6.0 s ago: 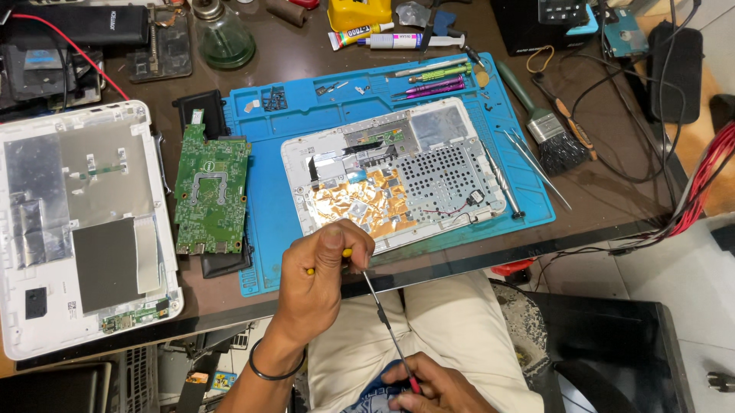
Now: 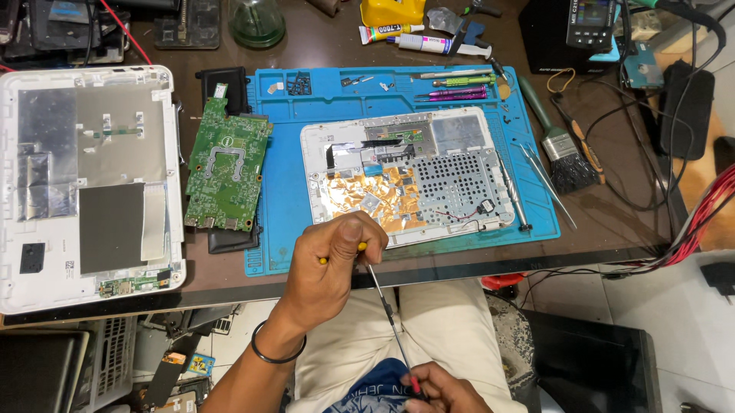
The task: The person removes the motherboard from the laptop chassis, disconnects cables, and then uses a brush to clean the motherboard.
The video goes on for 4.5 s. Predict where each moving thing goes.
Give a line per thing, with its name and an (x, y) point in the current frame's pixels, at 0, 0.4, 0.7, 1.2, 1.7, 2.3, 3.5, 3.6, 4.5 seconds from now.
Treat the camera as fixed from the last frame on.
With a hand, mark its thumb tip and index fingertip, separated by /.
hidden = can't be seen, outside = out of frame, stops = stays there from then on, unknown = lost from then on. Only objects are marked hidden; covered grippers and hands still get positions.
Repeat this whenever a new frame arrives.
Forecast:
long screwdriver with red and black handle: hidden (397, 349) (402, 349) (438, 357) (429, 325) (431, 324) (418, 331) (417, 332) (410, 263)
yellow-handled pliers: (358, 247) (359, 248) (358, 248) (353, 247) (315, 204) (314, 196) (335, 279) (328, 275) (306, 276)
left hand: (354, 230)/(376, 268) (355, 230)/(375, 269) (354, 232)/(376, 270) (347, 230)/(370, 269) (267, 179)/(310, 212) (254, 162)/(298, 176) (350, 277)/(357, 271) (314, 296)/(344, 263) (321, 261)/(325, 252)

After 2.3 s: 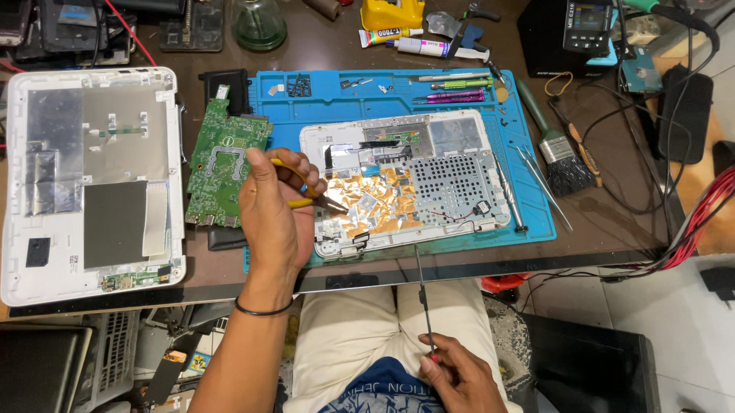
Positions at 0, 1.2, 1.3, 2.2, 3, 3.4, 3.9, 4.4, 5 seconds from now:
long screwdriver with red and black handle: (427, 324) (415, 330) (414, 331) (406, 261) (425, 292) (425, 299) (426, 296) (421, 297) (427, 303)
yellow-handled pliers: (310, 194) (330, 276) (324, 271) (302, 271) (354, 306) (357, 310) (361, 309) (356, 307) (363, 315)
left hand: (251, 160)/(295, 174) (345, 274)/(352, 268) (310, 293)/(340, 260) (317, 257)/(321, 249) (369, 313)/(369, 298) (383, 322)/(386, 308) (383, 325)/(387, 302) (386, 323)/(383, 307) (394, 326)/(389, 316)
right hand: (424, 367)/(421, 346) (428, 357)/(413, 362) (428, 353)/(413, 363) (438, 263)/(428, 266) (468, 286)/(446, 294) (453, 290)/(449, 302) (453, 289)/(451, 297) (458, 289)/(446, 293) (460, 296)/(450, 300)

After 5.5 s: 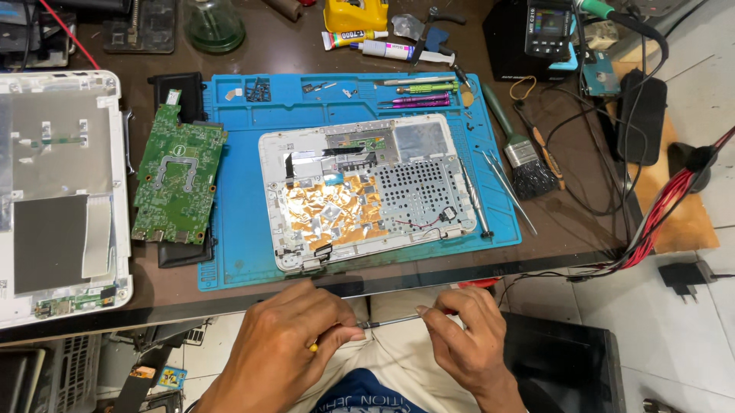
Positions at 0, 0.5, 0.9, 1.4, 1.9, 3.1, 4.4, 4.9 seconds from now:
long screwdriver with red and black handle: (402, 319) (433, 323) (516, 287) (595, 242) (573, 173) (554, 170) stops
yellow-handled pliers: (322, 340) (361, 257) (386, 205) (434, 132) (440, 111) (551, 195) (532, 195) (532, 195)
left hand: (364, 332)/(351, 335) (391, 331)/(391, 338) (445, 232)/(454, 229) (475, 145)/(481, 155) (483, 124)/(492, 134) (435, 248)/(424, 220) (444, 229)/(441, 239) (437, 239)/(441, 228)
right hand: (434, 312)/(423, 314) (461, 321)/(458, 321) (553, 293)/(547, 294) (608, 266)/(613, 270) (589, 204)/(593, 184) (566, 217)/(574, 209) (475, 234)/(463, 235) (467, 222)/(457, 215)

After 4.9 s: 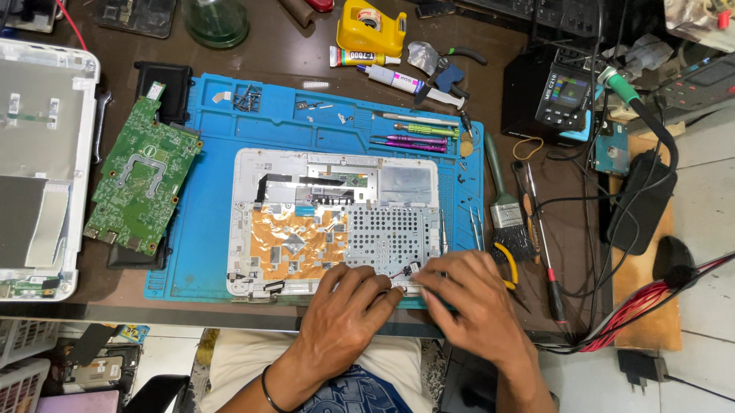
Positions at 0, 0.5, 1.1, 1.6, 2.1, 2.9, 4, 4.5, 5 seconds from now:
left hand: (389, 306)/(398, 295) (375, 303)/(386, 294) (370, 300)/(378, 298) (370, 301)/(379, 296) (371, 301)/(380, 295) (373, 303)/(381, 294) (375, 303)/(383, 295) (364, 307)/(386, 296) (375, 313)/(386, 303)
right hand: (424, 296)/(417, 285) (402, 242)/(396, 241) (406, 288)/(401, 286) (407, 287)/(404, 287) (415, 288)/(407, 288) (430, 301)/(403, 288) (420, 303)/(402, 292) (435, 296)/(406, 286) (589, 153)/(588, 149)

